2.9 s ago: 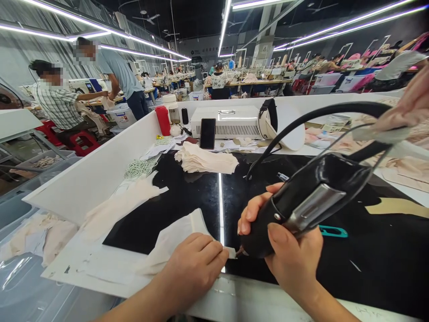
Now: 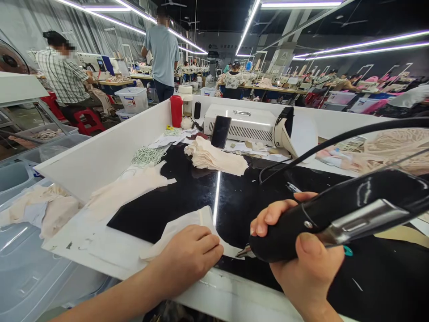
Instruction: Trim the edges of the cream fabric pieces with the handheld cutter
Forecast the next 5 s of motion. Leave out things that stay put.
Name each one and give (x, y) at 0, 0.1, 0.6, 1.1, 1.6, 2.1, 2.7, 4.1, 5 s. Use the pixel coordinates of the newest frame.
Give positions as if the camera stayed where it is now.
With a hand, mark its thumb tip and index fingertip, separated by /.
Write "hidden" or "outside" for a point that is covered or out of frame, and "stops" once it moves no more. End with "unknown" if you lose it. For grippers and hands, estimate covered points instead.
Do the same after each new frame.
black handheld electric cutter: (335, 215) (338, 216) (322, 184) (294, 180) (274, 179) (273, 176) (271, 178) (274, 189) (289, 187)
cream fabric piece: (188, 225) (188, 225) (205, 230) (199, 250) (195, 247) (193, 248) (192, 249) (189, 252) (202, 234)
left hand: (220, 249)/(224, 251) (220, 249)/(224, 251) (202, 239)/(207, 240) (214, 235)/(224, 224) (212, 239)/(222, 222) (207, 238)/(220, 225) (208, 239)/(220, 224) (207, 240)/(222, 220) (197, 239)/(208, 246)
right hand: (300, 227)/(300, 198) (294, 224)/(296, 199) (286, 187)/(297, 175) (266, 180)/(275, 179) (250, 182)/(259, 180) (248, 180)/(257, 177) (247, 180)/(255, 178) (246, 193)/(252, 189) (262, 190)/(267, 184)

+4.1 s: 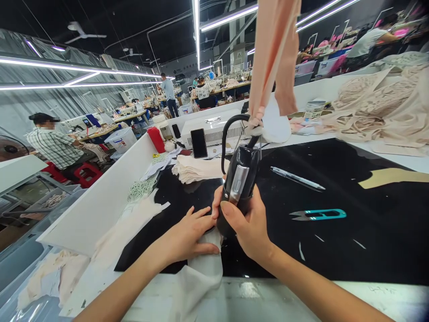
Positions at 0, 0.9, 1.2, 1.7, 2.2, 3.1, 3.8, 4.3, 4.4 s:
black handheld electric cutter: (238, 186) (244, 181) (245, 188) (261, 188) (268, 196) (222, 172) (224, 174) (228, 180) (229, 180)
cream fabric piece: (201, 273) (207, 249) (203, 258) (205, 264) (207, 269) (214, 262) (211, 264) stops
left hand: (216, 254)/(224, 227) (204, 256)/(216, 260) (193, 247)/(210, 248) (204, 231)/(212, 229) (204, 237)/(213, 236) (205, 241)/(213, 238) (204, 241)/(213, 237) (205, 246)/(212, 241) (204, 246)/(212, 243)
right hand: (215, 199)/(223, 192) (223, 192)/(231, 184) (225, 200)/(230, 183) (237, 202)/(242, 184) (242, 213)/(246, 191) (204, 183)/(214, 171) (204, 185)/(214, 173) (208, 193)/(217, 178) (207, 192)/(216, 179)

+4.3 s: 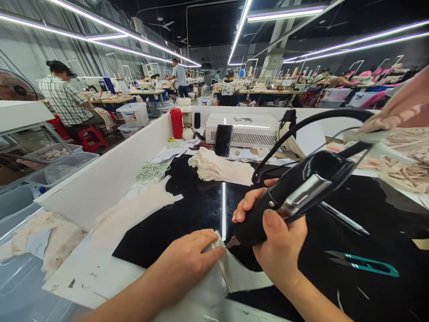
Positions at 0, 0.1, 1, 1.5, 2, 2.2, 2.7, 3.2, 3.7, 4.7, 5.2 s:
black handheld electric cutter: (294, 197) (294, 197) (305, 206) (320, 210) (370, 222) (374, 231) (385, 239) (354, 227) (333, 219) (327, 182) (327, 182)
cream fabric piece: (221, 279) (221, 280) (230, 276) (231, 276) (231, 272) (208, 248) (203, 244) (206, 250) (207, 249) (222, 260) (222, 224)
left hand: (216, 254)/(222, 250) (215, 254)/(222, 252) (225, 265)/(231, 268) (222, 268)/(232, 265) (227, 274)/(237, 269) (238, 281)/(247, 278) (231, 276)/(242, 271) (240, 286)/(249, 276) (241, 282)/(251, 275) (226, 247)/(226, 250) (224, 192)/(230, 186)
right hand: (262, 206)/(266, 188) (258, 204)/(265, 188) (268, 214)/(274, 195) (280, 220)/(284, 198) (315, 232)/(314, 204) (316, 239)/(318, 211) (316, 244)/(321, 218) (300, 235)/(306, 215) (277, 221)/(296, 205) (325, 213)/(335, 195) (226, 240)/(219, 237)

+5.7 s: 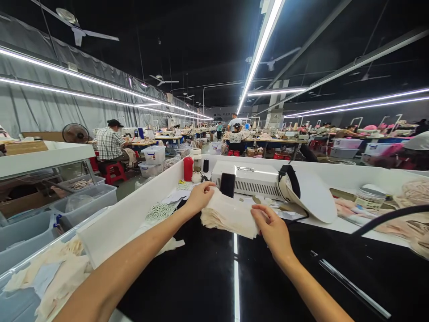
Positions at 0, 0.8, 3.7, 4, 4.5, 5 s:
cream fabric piece: (158, 240) (158, 240) (206, 298) (198, 295) (200, 299) (206, 305)
left hand: (217, 188)/(214, 185) (190, 207)/(188, 203) outside outside outside outside
right hand: (252, 209)/(250, 210) (244, 221)/(242, 217) (247, 268)/(242, 258) (246, 285)/(229, 280) outside unknown

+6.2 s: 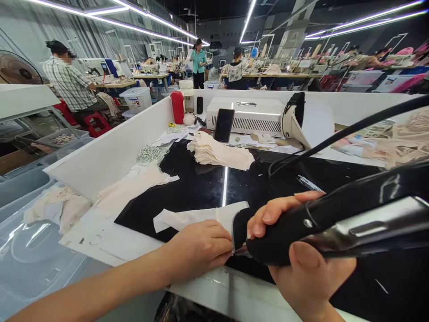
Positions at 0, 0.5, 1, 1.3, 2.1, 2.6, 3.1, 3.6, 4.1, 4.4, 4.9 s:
black handheld electric cutter: (342, 222) (335, 223) (330, 228) (329, 229) (333, 226) (339, 220) (347, 206) (335, 209) (329, 208) (322, 209) (350, 181)
cream fabric piece: (204, 219) (205, 217) (206, 217) (206, 216) (204, 218) (202, 218) (203, 218) (203, 216) (203, 216) (203, 217) (200, 228)
left hand: (235, 253)/(232, 258) (234, 249)/(235, 251) (231, 239)/(232, 248) (229, 245)/(235, 249) (229, 253)/(235, 249) (227, 252)/(234, 249) (225, 249)/(232, 249) (224, 250)/(232, 249) (224, 251)/(233, 248) (222, 253)/(232, 247) (219, 268)/(228, 265)
right hand: (291, 234)/(299, 201) (286, 232)/(296, 201) (289, 233)/(300, 202) (290, 231)/(301, 200) (288, 230)/(300, 200) (285, 229)/(297, 200) (281, 221)/(293, 196) (275, 225)/(284, 210) (272, 223)/(279, 210) (269, 220)/(278, 202) (302, 184)/(321, 176)

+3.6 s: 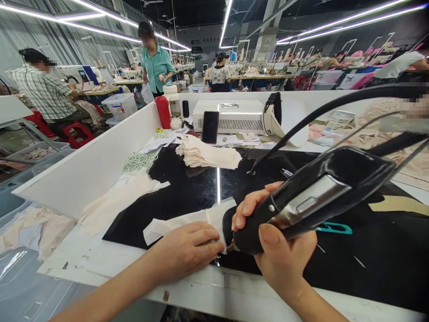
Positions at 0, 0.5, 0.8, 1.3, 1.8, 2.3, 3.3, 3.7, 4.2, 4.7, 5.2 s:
black handheld electric cutter: (312, 199) (307, 199) (302, 201) (331, 170) (319, 183) (316, 183) (313, 179) (325, 183) (328, 181) (326, 185) (329, 184)
cream fabric piece: (196, 220) (196, 220) (196, 221) (194, 233) (180, 235) stops
left hand: (220, 251)/(227, 249) (220, 253)/(228, 248) (218, 255)/(227, 247) (215, 271)/(224, 267) (240, 232)/(233, 238) (238, 229)/(229, 240) (236, 233)/(236, 239) (236, 235)/(238, 238) (233, 235)/(239, 239) (231, 243)/(233, 244) (227, 244)/(232, 249)
right hand: (260, 221)/(267, 206) (257, 220)/(264, 206) (254, 217)/(262, 199) (281, 179)/(297, 170) (270, 193)/(292, 181) (267, 194)/(291, 182) (267, 187)/(290, 179) (273, 194)/(296, 183) (274, 189)/(296, 181) (272, 192)/(295, 183) (277, 195)/(297, 185)

